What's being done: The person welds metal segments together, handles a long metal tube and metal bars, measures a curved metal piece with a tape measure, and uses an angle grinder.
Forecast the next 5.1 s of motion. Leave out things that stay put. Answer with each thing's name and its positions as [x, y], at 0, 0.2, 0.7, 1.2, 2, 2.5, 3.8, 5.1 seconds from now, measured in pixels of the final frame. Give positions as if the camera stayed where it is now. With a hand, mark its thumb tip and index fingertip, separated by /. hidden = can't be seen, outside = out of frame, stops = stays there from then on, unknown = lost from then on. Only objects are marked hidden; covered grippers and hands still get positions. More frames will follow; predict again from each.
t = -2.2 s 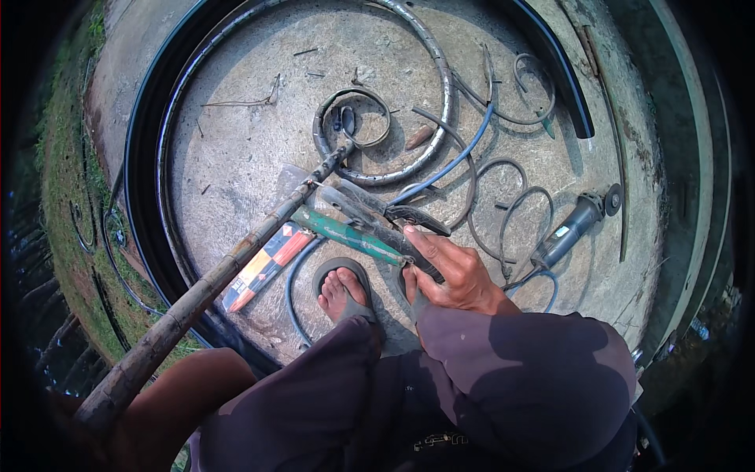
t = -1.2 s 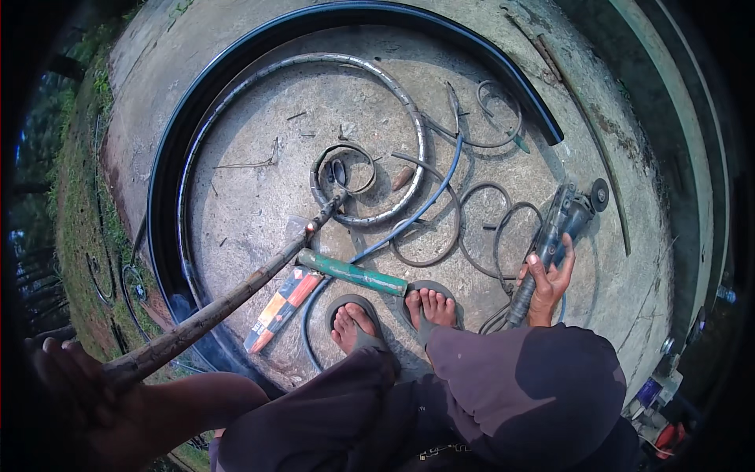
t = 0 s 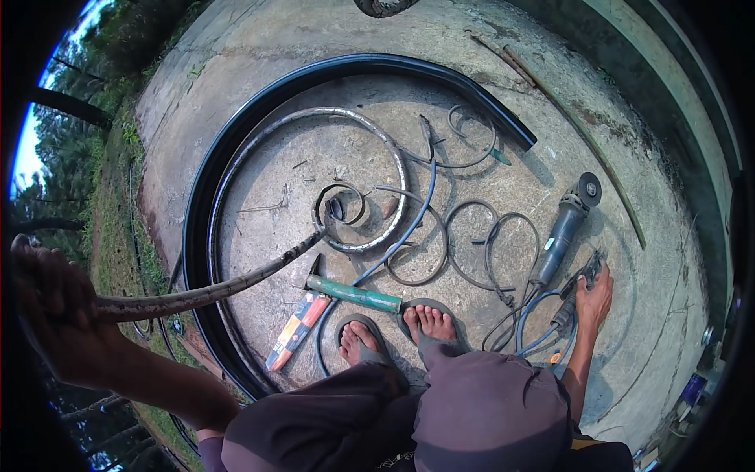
curved metal tube with scroll end: [165, 304] [136, 336] [117, 440] [140, 178] [259, 157] [246, 154] [265, 139] [268, 156]
right hand: [583, 278]/[603, 261] [558, 239]/[575, 214] [287, 118]/[290, 24] [285, 179]/[272, 178] [395, 108]/[404, 112] [364, 104]/[374, 109] [359, 103]/[354, 87] [386, 144]/[398, 132]

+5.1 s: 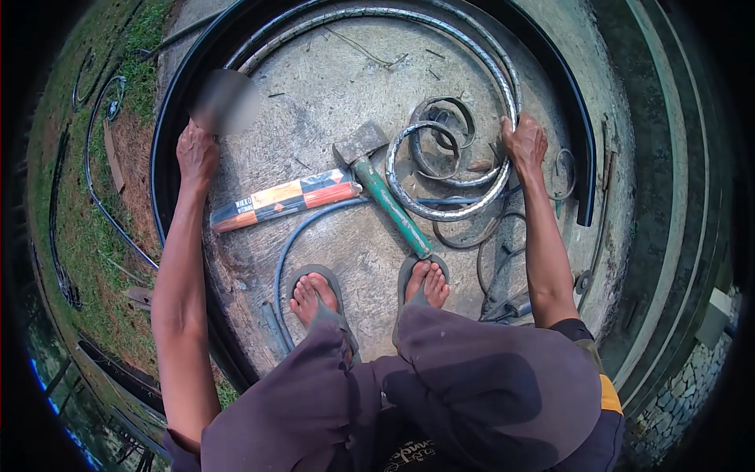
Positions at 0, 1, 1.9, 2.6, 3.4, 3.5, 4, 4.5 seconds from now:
curved metal tube with scroll end: [431, 21] [533, 83] [535, 95] outside outside outside [480, 23] [468, 14]
left hand: [205, 130]/[207, 108] [234, 41]/[237, 31] [259, 25]/[263, 9] [249, 39]/[256, 30] [251, 51]/[250, 28] [249, 52]/[248, 30] [226, 63]/[226, 49] [214, 88]/[210, 70]
right hand: [507, 118]/[520, 119] [530, 127]/[542, 135] [530, 130]/[541, 138] [534, 111]/[547, 118] [527, 112]/[543, 120] [527, 111]/[541, 119] [521, 113]/[531, 118] [515, 108]/[528, 109]

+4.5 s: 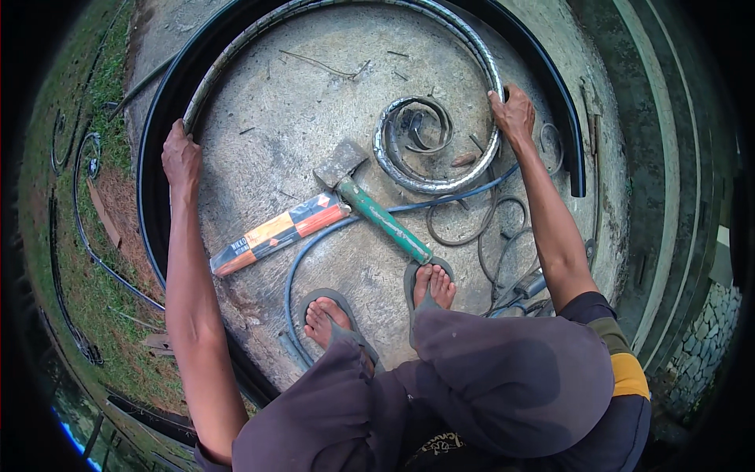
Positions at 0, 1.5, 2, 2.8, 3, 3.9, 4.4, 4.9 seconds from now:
curved metal tube with scroll end: [425, 6] [361, 1] [361, 1] [361, 1] [361, 1] outside [328, 5] [328, 5]
left hand: [186, 135]/[178, 117] [245, 232]/[240, 202] unknown
right hand: [490, 91]/[503, 90] [464, 160]/[472, 137] unknown

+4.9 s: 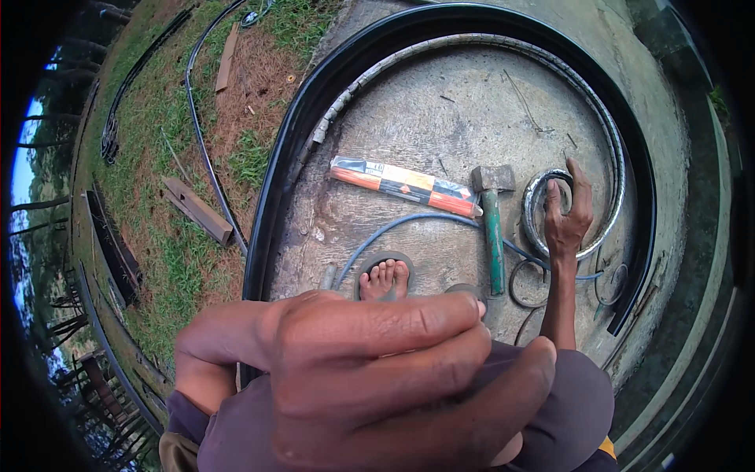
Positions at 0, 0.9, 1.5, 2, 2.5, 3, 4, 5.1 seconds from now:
curved metal tube with scroll end: [560, 67] [560, 67] [645, 155] [659, 138] [646, 156] [646, 150] [618, 105] [533, 52]
left hand: [519, 451]/[566, 411] [362, 283]/[370, 268] [407, 63]/[404, 41] [451, 32]/[453, 22] [452, 36]/[454, 27] [437, 37]/[441, 26] [412, 55]/[415, 47] [430, 131]/[443, 105]
right hand: [555, 183]/[572, 162] [434, 232]/[430, 212] [591, 235]/[601, 239] [596, 255]/[606, 259] [586, 260]/[598, 263] [585, 258]/[598, 260] [595, 246]/[606, 245] [606, 230]/[622, 227]

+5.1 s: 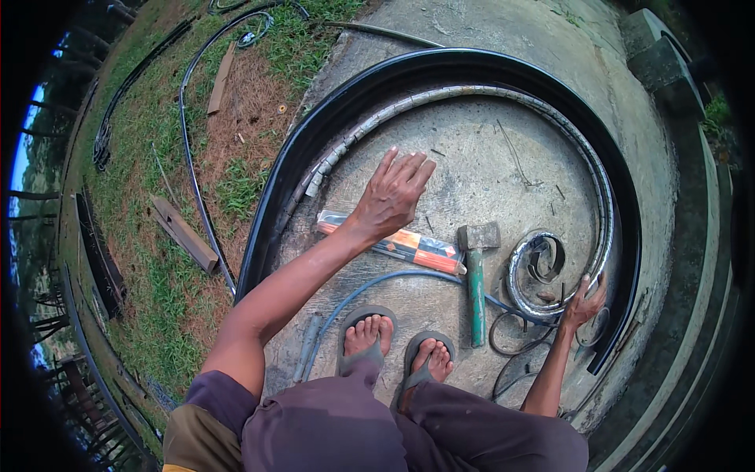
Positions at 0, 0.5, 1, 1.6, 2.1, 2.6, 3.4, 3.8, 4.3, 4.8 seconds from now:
short grey metal pipe: [308, 348] [310, 343] [312, 339] [305, 312] [302, 314] [302, 314] [334, 273] [310, 210] [307, 203] [365, 235]
left hand: [415, 187]/[430, 162] [332, 334]/[334, 311] [386, 328]/[383, 315] [336, 318]/[322, 302] [307, 323]/[296, 317] [306, 322]/[295, 317] [338, 278]/[337, 250] [278, 266]/[269, 250] [275, 267]/[269, 255] [318, 284]/[324, 278]
right hand: [587, 276]/[602, 272] [474, 231]/[479, 208] [404, 270]/[397, 252] [430, 275]/[426, 258] [533, 234]/[546, 217] [582, 259]/[604, 249] [379, 238]/[385, 213] [347, 150]/[354, 145] [345, 153]/[360, 142] [395, 185]/[398, 187]

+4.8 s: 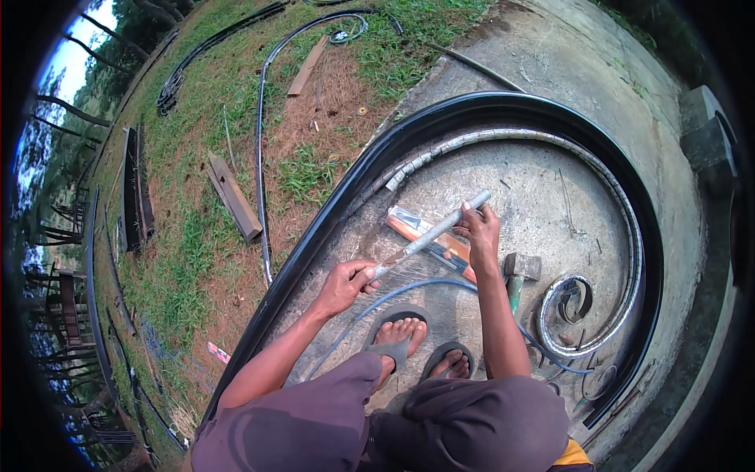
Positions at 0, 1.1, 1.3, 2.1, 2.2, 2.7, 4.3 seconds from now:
curved metal tube with scroll end: [578, 150] [578, 150] [578, 150] [578, 150] [578, 150] [600, 168] [637, 230]
short grey metal pipe: [429, 236] [440, 249] [437, 255] [446, 264] stops
left hand: [373, 270]/[377, 267] [402, 367]/[411, 344] [390, 379]/[400, 357] [363, 327]/[370, 314] [387, 285]/[394, 271] [493, 140]/[495, 126] [454, 134]/[457, 131]
right hand: [465, 201]/[465, 204] [404, 299]/[408, 280] [387, 316]/[390, 297] [553, 282]/[571, 273] [594, 296]/[614, 296] [604, 330]/[617, 329] [598, 332]/[612, 332]

